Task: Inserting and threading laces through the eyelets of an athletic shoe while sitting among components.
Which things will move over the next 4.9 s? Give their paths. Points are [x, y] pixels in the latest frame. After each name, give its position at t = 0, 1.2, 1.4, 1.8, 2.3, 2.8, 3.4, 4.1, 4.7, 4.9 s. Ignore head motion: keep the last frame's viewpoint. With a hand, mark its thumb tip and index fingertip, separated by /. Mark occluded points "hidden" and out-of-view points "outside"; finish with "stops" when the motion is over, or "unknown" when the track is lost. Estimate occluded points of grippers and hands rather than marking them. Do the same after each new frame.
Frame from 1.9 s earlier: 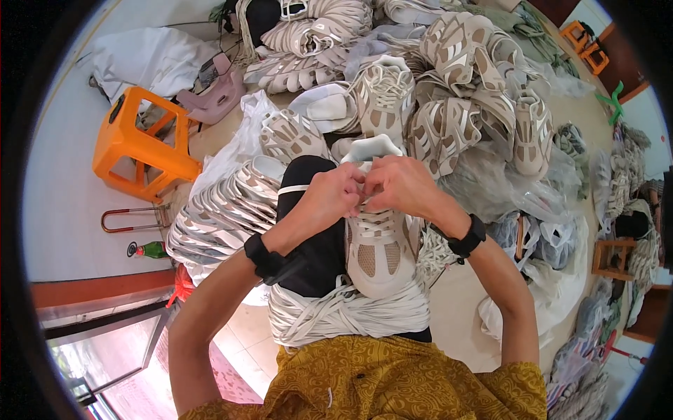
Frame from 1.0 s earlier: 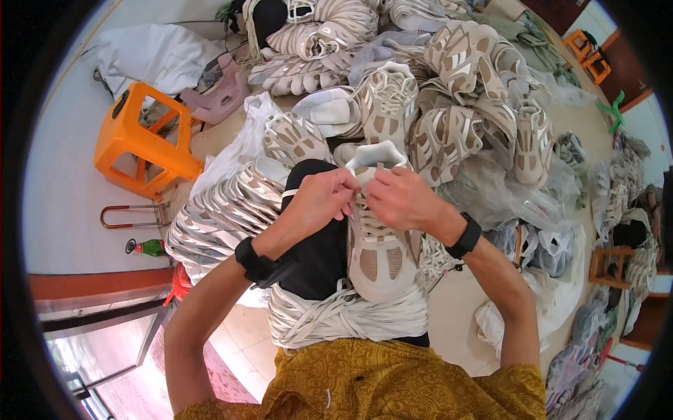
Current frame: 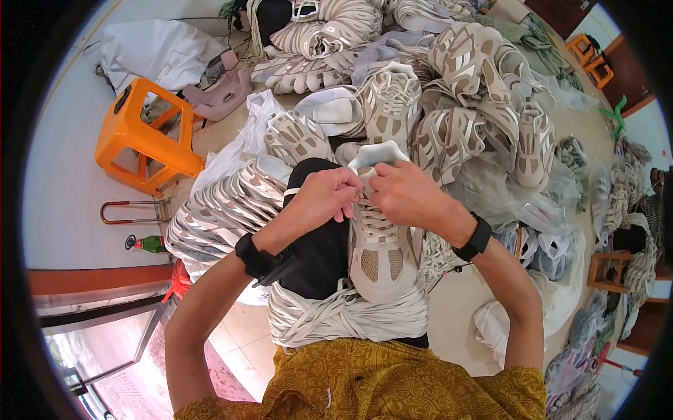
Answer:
flat cream shoelace: [373, 214] [377, 216] [377, 219] [374, 221] [374, 215] [377, 214] [377, 215] [376, 215] [385, 209] [390, 207]
left hand: [354, 192]/[358, 194] [358, 211]/[367, 201] [363, 216]/[371, 202] [358, 220]/[364, 205] [357, 208]/[365, 201] [369, 209]/[367, 213] [367, 209]/[365, 203] [361, 207]/[359, 205] [367, 200]/[366, 198] [373, 201]/[373, 200]
right hand: [382, 206]/[382, 201] [402, 201]/[396, 189] [395, 205]/[390, 196] [386, 198]/[380, 193] [388, 200]/[388, 195] [392, 196]/[388, 185] [406, 214]/[407, 207] [406, 212]/[409, 208] [452, 187]/[449, 184] [486, 165]/[484, 163]

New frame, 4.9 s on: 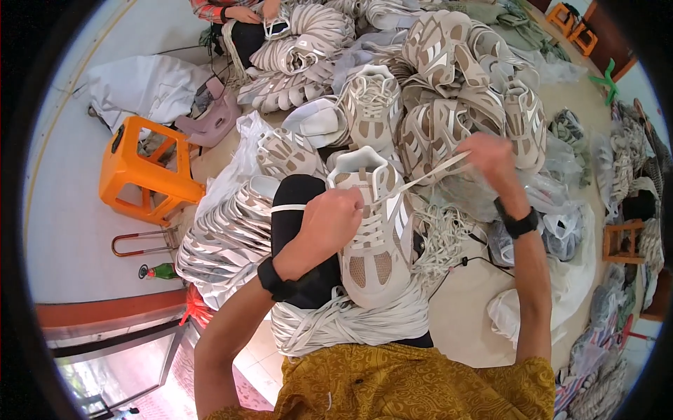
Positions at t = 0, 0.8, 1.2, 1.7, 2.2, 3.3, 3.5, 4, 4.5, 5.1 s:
flat cream shoelace: [372, 212] [368, 215] [369, 225] [366, 229] [363, 228] [366, 217] [368, 216] [365, 216] [363, 219] [362, 222]
left hand: [356, 209]/[356, 207] [354, 219]/[351, 209] [354, 217]/[351, 210] [347, 211]/[347, 207] [345, 208]/[342, 200] [277, 208]/[275, 206] [276, 184]/[289, 184] [136, 203]/[135, 198] [100, 231]/[99, 229] [335, 210]/[334, 206]
right hand: [467, 155]/[463, 154] [401, 143]/[387, 127] [405, 208]/[398, 186] [391, 221]/[394, 213] [393, 231]/[389, 222] [462, 193]/[466, 194] [468, 189]/[467, 189] [597, 182]/[593, 174] [578, 177]/[576, 166] [367, 213]/[361, 210]

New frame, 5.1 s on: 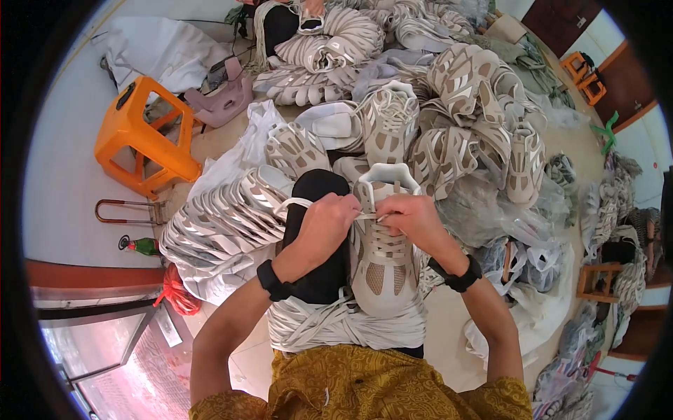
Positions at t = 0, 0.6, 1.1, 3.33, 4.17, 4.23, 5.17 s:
left hand: [355, 212]/[354, 208] [362, 223]/[365, 216] [354, 225]/[350, 220] [220, 117]/[234, 103] [342, 219]/[349, 204] [346, 224]/[351, 211] [326, 209]/[324, 206]
right hand: [386, 220]/[380, 215] [392, 234]/[384, 230] [411, 227]/[405, 224] [526, 174]/[519, 173] [581, 187]/[574, 183] [569, 183]/[563, 179] [406, 227]/[407, 230]

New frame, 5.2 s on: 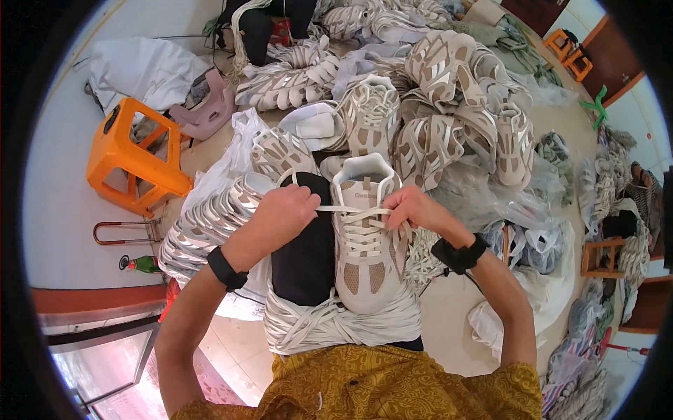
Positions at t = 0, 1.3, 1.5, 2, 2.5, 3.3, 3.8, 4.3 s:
flat cream shoelace: [362, 220] [374, 216] [366, 219] [367, 222] [366, 223] [362, 229] [360, 234] [354, 237]
left hand: [309, 211]/[306, 208] [172, 146]/[180, 142] [324, 182]/[324, 180] [335, 218]/[335, 217] [339, 220]/[343, 208] [355, 209]/[350, 208] [372, 204]/[375, 205] [366, 209]/[364, 209]
right hand: [391, 222]/[392, 224] [537, 178]/[533, 175] [415, 195]/[407, 188] [385, 210]/[384, 206] [393, 208]/[393, 201] [386, 212]/[389, 211] [385, 214]/[386, 211] [386, 213]/[385, 198]

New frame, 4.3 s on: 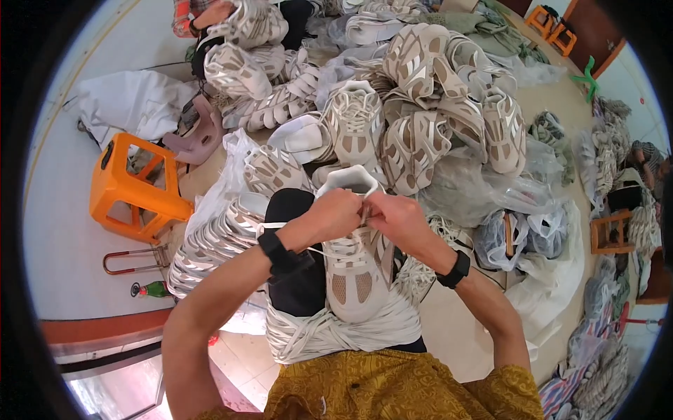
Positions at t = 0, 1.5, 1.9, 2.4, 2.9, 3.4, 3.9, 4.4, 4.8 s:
flat cream shoelace: [345, 245] [348, 221] [357, 222] [346, 227] [345, 233] [347, 234] [350, 230] [347, 232] [345, 234]
left hand: [355, 216]/[353, 216] [291, 187]/[297, 181] [309, 256]/[321, 251] [310, 208]/[312, 199] [315, 214]/[317, 212] [322, 215]/[319, 214] [322, 219]/[321, 213] [325, 217]/[323, 214] [345, 201]/[341, 200]
right hand: [373, 218]/[371, 203] [562, 163]/[553, 155] [545, 166]/[536, 156] [376, 219]/[374, 211] [354, 229]/[355, 224] [357, 228]/[356, 224] [387, 209]/[385, 206] [375, 212]/[380, 212] [366, 212]/[370, 209]

